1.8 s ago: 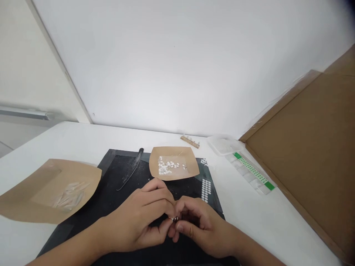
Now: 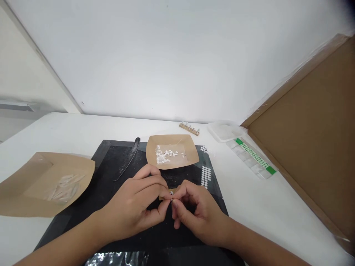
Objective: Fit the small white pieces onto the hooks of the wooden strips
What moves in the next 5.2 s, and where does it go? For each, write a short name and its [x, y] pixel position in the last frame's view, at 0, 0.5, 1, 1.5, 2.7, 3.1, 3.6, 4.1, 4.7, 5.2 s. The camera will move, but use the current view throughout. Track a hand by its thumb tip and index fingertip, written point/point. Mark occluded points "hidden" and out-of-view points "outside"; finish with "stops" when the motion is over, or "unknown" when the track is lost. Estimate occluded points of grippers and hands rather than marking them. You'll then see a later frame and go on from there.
small metal hook with white tip: [171, 199] [172, 200] [172, 201] [172, 204] [172, 201] [172, 201] [171, 204] [172, 208] [171, 210] [176, 188]
left hand: [168, 196]/[172, 201] [169, 197]/[173, 202] [168, 197]/[171, 203] [166, 202]/[172, 204] [168, 198]/[174, 202] [168, 198]/[172, 205] [166, 199]/[170, 208] [165, 208]/[170, 212] [168, 211]/[169, 215] [166, 203]/[170, 195]
right hand: [172, 203]/[175, 206] [172, 201]/[176, 205] [172, 202]/[176, 206] [175, 203]/[177, 207] [172, 200]/[176, 205] [169, 205]/[175, 206] [170, 206]/[175, 209] [174, 206]/[177, 211] [174, 213]/[173, 211] [180, 190]/[177, 192]

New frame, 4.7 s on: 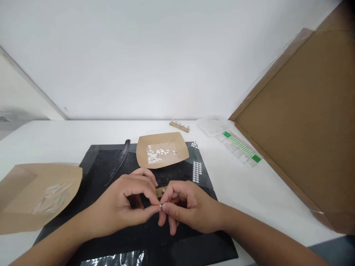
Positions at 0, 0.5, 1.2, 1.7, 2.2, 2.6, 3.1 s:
small metal hook with white tip: [161, 206] [166, 184] [167, 189] [167, 190] [168, 190] [172, 190] [172, 185]
left hand: [158, 207]/[158, 211] [157, 200]/[160, 192] [160, 196]/[160, 191] [163, 197]/[162, 192] [163, 198]/[161, 191] [161, 197]/[160, 192] [157, 195]/[155, 192]
right hand: [162, 208]/[163, 207] [169, 186]/[167, 188] [172, 187]/[171, 189] [173, 188]/[172, 190] [172, 188]/[170, 190] [171, 190]/[172, 190] [170, 195]/[168, 180]

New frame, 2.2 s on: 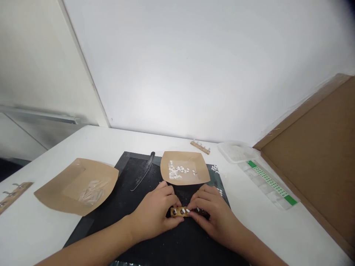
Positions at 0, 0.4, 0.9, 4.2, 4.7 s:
wooden strip with metal hooks: [187, 211] [188, 212] [184, 208] [97, 145] [97, 145]
wooden strip with metal hooks: [12, 197] [12, 197] [12, 197] hidden [187, 216]
right hand: [191, 210]/[190, 212] [190, 212]/[192, 213] [189, 218]/[189, 201] [205, 204]/[205, 187] [201, 200]/[199, 201]

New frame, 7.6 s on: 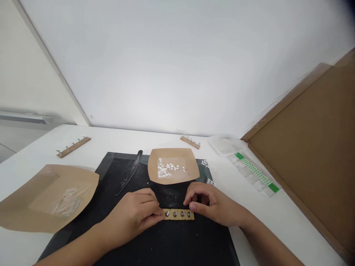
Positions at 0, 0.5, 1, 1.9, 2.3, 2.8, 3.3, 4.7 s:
clear sheet of white adhesive dots: [210, 183] [210, 183] [210, 183] [210, 183] [211, 190] [209, 190] [210, 190] [207, 186]
left hand: [164, 214]/[161, 216] [163, 214]/[157, 221] [159, 218]/[161, 220] [161, 217]/[161, 215] [149, 204]/[169, 194] [153, 213]/[173, 204] [153, 216]/[170, 215] [154, 213]/[167, 215]
right hand: [188, 209]/[186, 207] [183, 226]/[176, 216] [182, 231]/[177, 221] [222, 163]/[218, 168] [213, 186]/[213, 178] [211, 186]/[209, 184] [209, 193]/[212, 187] [211, 186]/[214, 186]

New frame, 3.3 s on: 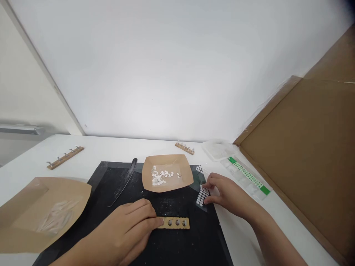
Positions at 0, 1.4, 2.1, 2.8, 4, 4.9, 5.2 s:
clear sheet of white adhesive dots: [202, 196] [200, 191] [202, 195] [204, 191] [203, 188] stops
small white adhesive piece: hidden hidden hidden hidden hidden [170, 225] [166, 232]
left hand: [147, 226]/[164, 224] [147, 223]/[161, 224] [148, 224]/[161, 225] [148, 225]/[160, 227] [147, 228]/[160, 228] [155, 239]/[166, 228] [159, 243]/[165, 234]
right hand: [204, 199]/[206, 192] [205, 191]/[208, 192] [207, 199]/[209, 196] [212, 192]/[211, 194] [218, 192]/[215, 195] [182, 220]/[176, 226] [175, 230]/[169, 238]

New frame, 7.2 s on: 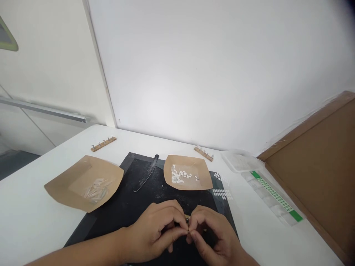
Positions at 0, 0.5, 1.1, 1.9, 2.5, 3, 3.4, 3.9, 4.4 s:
small white adhesive piece: [189, 232] [195, 219] [177, 211] [173, 212] [173, 212] [173, 211] [172, 211] [173, 212] [174, 214]
left hand: [183, 232]/[187, 233] [176, 210]/[185, 207] [170, 220]/[175, 212] [172, 215]/[176, 218] stops
right hand: [192, 232]/[193, 239] [195, 219]/[197, 224] [181, 211]/[181, 216] [178, 209]/[178, 217] [179, 208]/[179, 217] [178, 208]/[179, 217] [177, 208]/[179, 218] [178, 212]/[179, 222] [187, 206]/[188, 208]

